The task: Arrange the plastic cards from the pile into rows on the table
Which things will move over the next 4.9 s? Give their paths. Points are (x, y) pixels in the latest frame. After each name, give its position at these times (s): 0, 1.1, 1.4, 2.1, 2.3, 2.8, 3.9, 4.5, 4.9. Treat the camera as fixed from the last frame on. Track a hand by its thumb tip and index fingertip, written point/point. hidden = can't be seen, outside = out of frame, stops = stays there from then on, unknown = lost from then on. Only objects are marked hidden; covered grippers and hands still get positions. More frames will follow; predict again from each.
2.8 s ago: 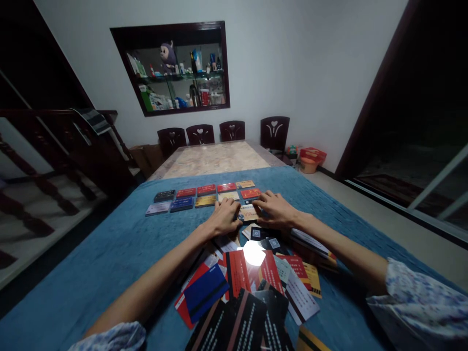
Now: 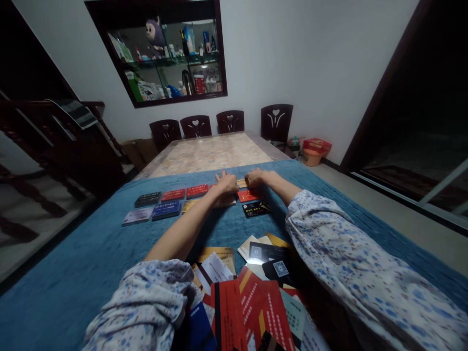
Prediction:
black card with QR code: (265, 253) (265, 253) (265, 253) (264, 250) (263, 249) (261, 246) (256, 246) (255, 231) (255, 228)
left hand: (234, 191)/(235, 188) (231, 207)/(238, 210) (237, 216)/(244, 220) (252, 249)/(263, 255) (251, 251)/(260, 253) (247, 257)/(253, 250) (236, 243)/(248, 245) (239, 227)/(251, 223) (234, 234)/(250, 221)
right hand: (249, 187)/(246, 184) (265, 192)/(262, 194) (272, 205)/(270, 207) (280, 247)/(271, 249) (278, 248)/(264, 243) (283, 250)/(264, 243) (273, 245)/(263, 240) (274, 229)/(263, 221) (275, 236)/(260, 218)

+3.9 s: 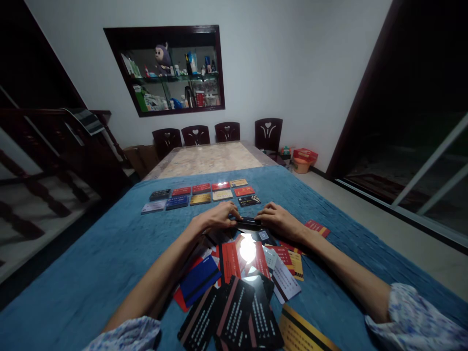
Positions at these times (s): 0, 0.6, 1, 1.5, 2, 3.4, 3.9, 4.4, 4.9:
black card with QR code: (249, 224) (248, 214) (248, 212) (249, 211) (242, 201) (226, 205) stops
left hand: (233, 223)/(243, 224) (236, 211)/(245, 208) (232, 216)/(244, 207) (233, 216)/(243, 205) (231, 211)/(237, 196) (219, 213)/(221, 207) (219, 212)/(222, 207) (218, 212)/(222, 208) (218, 212)/(224, 210)
right hand: (260, 223)/(253, 221) (261, 212)/(253, 207) (263, 218)/(252, 205) (262, 217)/(252, 202) (251, 209)/(245, 193) (234, 210)/(231, 203) (233, 210)/(231, 204) (234, 208)/(231, 202) (235, 201)/(231, 197)

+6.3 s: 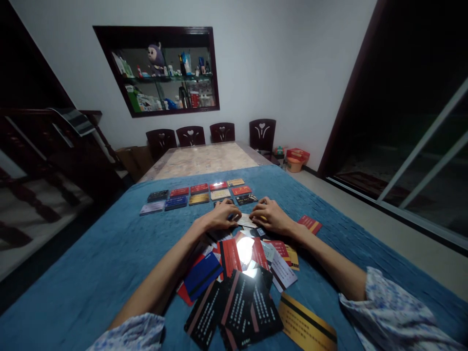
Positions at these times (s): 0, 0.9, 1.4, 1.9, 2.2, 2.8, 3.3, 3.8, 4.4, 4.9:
black and gold card with pale back: (246, 220) (247, 209) (245, 209) (245, 209) (246, 209) (246, 207) (247, 201) (247, 193) (247, 197) (248, 197)
left hand: (237, 226)/(240, 222) (236, 211)/(240, 214) (234, 211)/(242, 208) (233, 214)/(241, 208) (233, 216)/(240, 208) (234, 213)/(241, 203) (235, 212)/(240, 196) (238, 204)/(239, 191) (237, 205)/(241, 200) (237, 206)/(239, 202)
right hand: (251, 220)/(249, 219) (255, 212)/(251, 212) (256, 210)/(251, 203) (259, 214)/(250, 203) (259, 215)/(249, 202) (258, 212)/(250, 198) (260, 205)/(249, 191) (257, 198)/(247, 185) (257, 202)/(248, 193) (255, 203)/(250, 196)

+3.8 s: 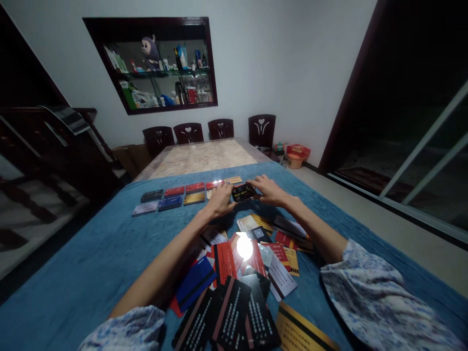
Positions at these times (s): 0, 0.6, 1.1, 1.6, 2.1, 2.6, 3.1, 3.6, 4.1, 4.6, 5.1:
black and gold card with pale back: (244, 192) (244, 195) (245, 196) (246, 195) (247, 193) (250, 193) (249, 200) stops
left hand: (234, 203)/(235, 190) (234, 204)/(238, 199) (234, 206)/(236, 202) (235, 206)/(239, 199) (234, 205)/(241, 199) (235, 204)/(241, 203) (246, 208)/(252, 208) (268, 224)/(275, 223) (272, 230)/(283, 228) (271, 228)/(284, 225) (265, 219)/(275, 222)
right hand: (255, 197)/(244, 183) (254, 201)/(246, 192) (252, 202)/(248, 195) (253, 201)/(247, 194) (254, 200)/(248, 196) (254, 196)/(250, 193) (273, 200)/(269, 202) (293, 216)/(291, 219) (293, 236)/(291, 223) (292, 236)/(286, 222) (292, 221)/(287, 225)

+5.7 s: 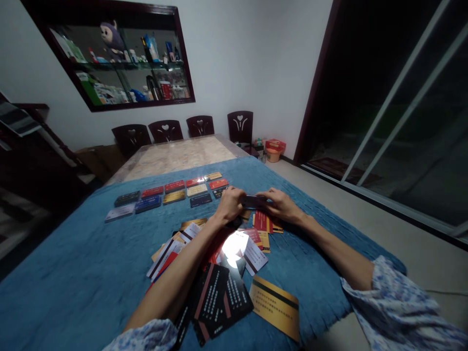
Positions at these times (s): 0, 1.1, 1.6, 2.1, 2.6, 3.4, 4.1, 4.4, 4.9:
lavender card with black stripe: (254, 203) (252, 200) (251, 200) (249, 202) (241, 204) (205, 212) (168, 220) (153, 220) (129, 218)
left hand: (239, 202)/(247, 200) (238, 202)/(244, 194) (239, 207)/(243, 195) (239, 209)/(242, 201) (237, 214)/(233, 204) (197, 222)/(202, 210) (165, 231)/(172, 219) (153, 232)/(160, 219) (130, 230)/(138, 216)
right hand: (261, 203)/(254, 198) (259, 206)/(253, 192) (258, 206)/(253, 192) (257, 208)/(252, 195) (249, 210)/(244, 198) (218, 217)/(214, 205) (188, 224)/(186, 213) (176, 225)/(175, 214) (153, 222)/(155, 213)

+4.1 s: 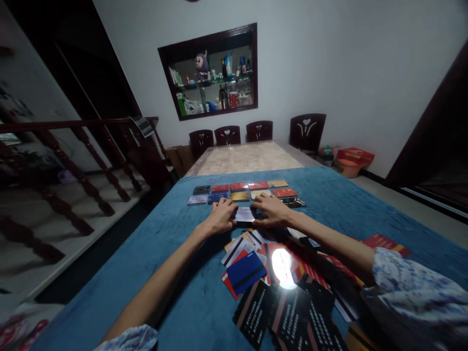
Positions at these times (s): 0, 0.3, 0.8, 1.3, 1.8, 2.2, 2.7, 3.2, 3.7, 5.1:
lavender card with black stripe: (244, 214) (232, 211) (213, 204) (199, 197) (196, 197) (197, 198) (196, 198) (201, 197) stops
left hand: (233, 222)/(238, 214) (222, 220)/(228, 211) (204, 213)/(211, 203) (193, 206)/(198, 196) (190, 205)/(196, 198) (190, 207)/(196, 202) (191, 207)/(197, 197) (202, 199)/(204, 200) (222, 202)/(226, 205) (315, 226)/(325, 228)
right hand: (254, 223)/(251, 212) (241, 220)/(241, 209) (223, 212)/(223, 204) (208, 205)/(210, 198) (204, 204)/(206, 198) (206, 205)/(206, 200) (206, 205)/(206, 199) (212, 194)/(213, 194) (237, 198)/(235, 199) (345, 220)/(341, 223)

